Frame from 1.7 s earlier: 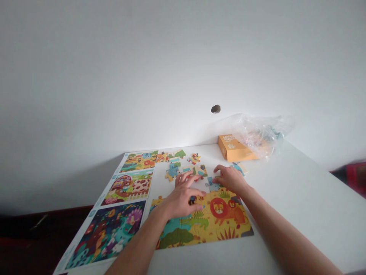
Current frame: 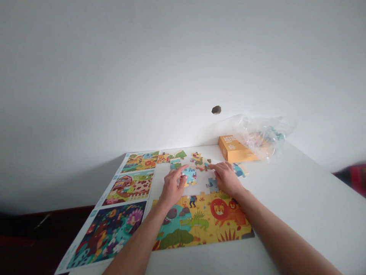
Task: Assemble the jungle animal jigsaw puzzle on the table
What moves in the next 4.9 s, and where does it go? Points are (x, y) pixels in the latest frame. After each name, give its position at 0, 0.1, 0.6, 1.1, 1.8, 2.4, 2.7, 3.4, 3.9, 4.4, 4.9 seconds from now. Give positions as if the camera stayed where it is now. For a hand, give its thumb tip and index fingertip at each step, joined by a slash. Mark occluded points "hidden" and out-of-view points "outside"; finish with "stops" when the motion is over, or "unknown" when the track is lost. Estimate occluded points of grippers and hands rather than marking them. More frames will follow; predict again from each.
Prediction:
light blue elephant puzzle piece with yellow edge: (189, 176) (189, 177) (182, 176) hidden hidden (177, 172) (175, 173) (172, 173) (171, 173) (172, 173) (198, 183)
blue and cream puzzle piece: (240, 170) (240, 170) (240, 170) (240, 170) (235, 167) (230, 166) (216, 170) (204, 168) (204, 168) (205, 160) (205, 160)
left hand: (185, 176)/(187, 167) (184, 177)/(187, 168) (184, 180)/(185, 171) (189, 183)/(191, 174) (185, 181)/(190, 174) (179, 177)/(177, 168) (176, 175)/(173, 169) (184, 176)/(181, 165) (175, 175)/(168, 170) (173, 175)/(166, 165) (194, 181)/(195, 173)
right hand: (217, 173)/(208, 167) (219, 171)/(210, 165) (217, 173)/(210, 172) (205, 188)/(200, 174) (235, 171)/(237, 167) (234, 165)/(233, 160) (220, 167)/(218, 161) (211, 178)/(207, 166) (211, 178)/(207, 167) (213, 176)/(209, 167) (207, 178)/(206, 180)

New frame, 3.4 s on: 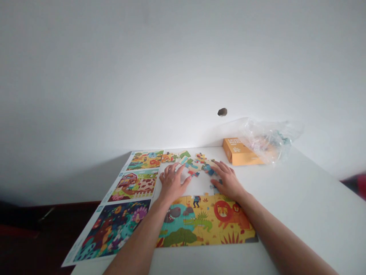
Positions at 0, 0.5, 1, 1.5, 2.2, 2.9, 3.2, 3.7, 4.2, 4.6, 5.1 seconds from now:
light blue elephant puzzle piece with yellow edge: (176, 173) (175, 173) (176, 173) (202, 184) (203, 183) (205, 183) stops
blue and cream puzzle piece: (208, 169) (208, 169) (209, 161) stops
left hand: (187, 176)/(184, 166) (179, 175)/(172, 169) (177, 175)/(170, 164) (198, 181)/(199, 174) (199, 183)/(201, 175) (200, 187)/(204, 176) (202, 189)/(205, 178) (201, 190)/(204, 181) (202, 190)/(207, 189) stops
right hand: (214, 179)/(211, 167) (215, 179)/(211, 169) (216, 177)/(213, 168) (211, 179)/(209, 182) (209, 182)/(206, 177) (212, 184)/(210, 179) (210, 185)/(211, 181) (210, 186)/(210, 181) (208, 196)/(207, 175) (207, 191)/(209, 174) (210, 179)/(213, 173)

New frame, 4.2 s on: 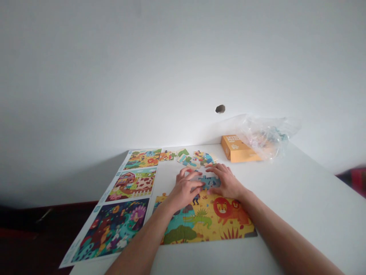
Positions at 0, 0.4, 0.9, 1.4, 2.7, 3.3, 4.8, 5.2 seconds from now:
blue and cream puzzle piece: (208, 158) (208, 158) (208, 158) (208, 158) (208, 158) (208, 158) hidden (188, 172)
left hand: (200, 188)/(206, 186) (201, 189)/(206, 186) (202, 190)/(205, 184) (189, 178)/(199, 176) (182, 188)/(186, 196) (181, 181)/(187, 186) (185, 176)/(191, 169) (182, 174)/(182, 163)
right hand: (207, 193)/(206, 172) (206, 188)/(207, 171) (209, 177)/(211, 170) (203, 205)/(199, 191) (211, 208)/(205, 195) (211, 209)/(206, 196) (208, 182)/(206, 169) (197, 181)/(193, 170)

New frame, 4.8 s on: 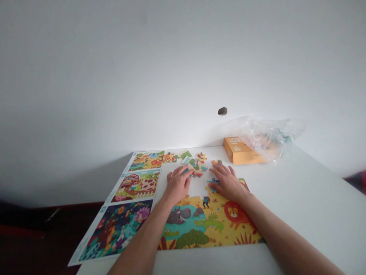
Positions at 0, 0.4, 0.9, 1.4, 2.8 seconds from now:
orange giraffe puzzle piece: (170, 158) (170, 158) (176, 161) (183, 166) (185, 162)
left hand: (188, 179)/(194, 172) (185, 176)/(185, 165) (181, 173)/(176, 162) (191, 182)/(191, 167) (191, 179)/(188, 165)
right hand: (211, 184)/(210, 171) (201, 183)/(196, 172) (200, 179)/(199, 175) (200, 179)/(198, 167) (198, 179)/(200, 163)

